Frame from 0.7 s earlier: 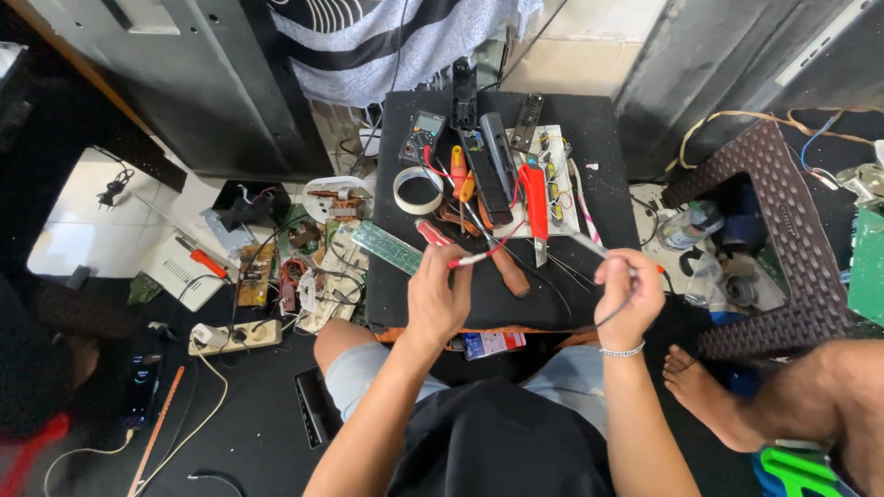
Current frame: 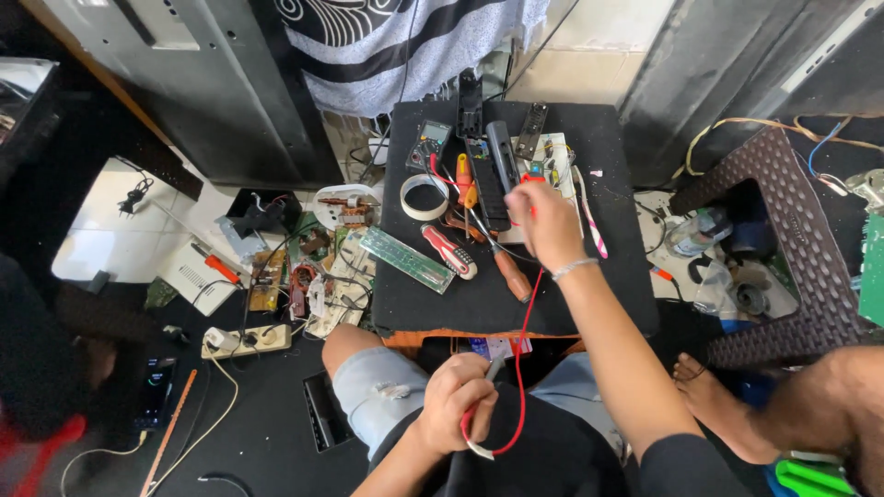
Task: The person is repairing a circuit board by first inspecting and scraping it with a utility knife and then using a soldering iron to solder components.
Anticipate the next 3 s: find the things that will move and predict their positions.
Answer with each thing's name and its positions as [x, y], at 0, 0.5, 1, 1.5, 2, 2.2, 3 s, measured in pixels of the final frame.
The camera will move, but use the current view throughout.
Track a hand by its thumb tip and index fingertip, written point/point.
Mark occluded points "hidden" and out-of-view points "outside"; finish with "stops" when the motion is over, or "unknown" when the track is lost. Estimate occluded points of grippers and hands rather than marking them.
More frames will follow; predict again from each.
multimeter probe with red lead: [486, 380] [388, 313] [401, 298] [411, 300] stops
gray multimeter probe with black lead: [525, 207] [482, 173] [498, 291] [489, 282] stops
left hand: [487, 394]/[489, 385] [398, 308]/[382, 313] [418, 284]/[415, 278] [428, 293]/[419, 290] stops
right hand: [512, 196]/[513, 202] [518, 198]/[533, 179] [480, 270]/[466, 275] [463, 268]/[458, 262] [455, 280]/[453, 277] stops

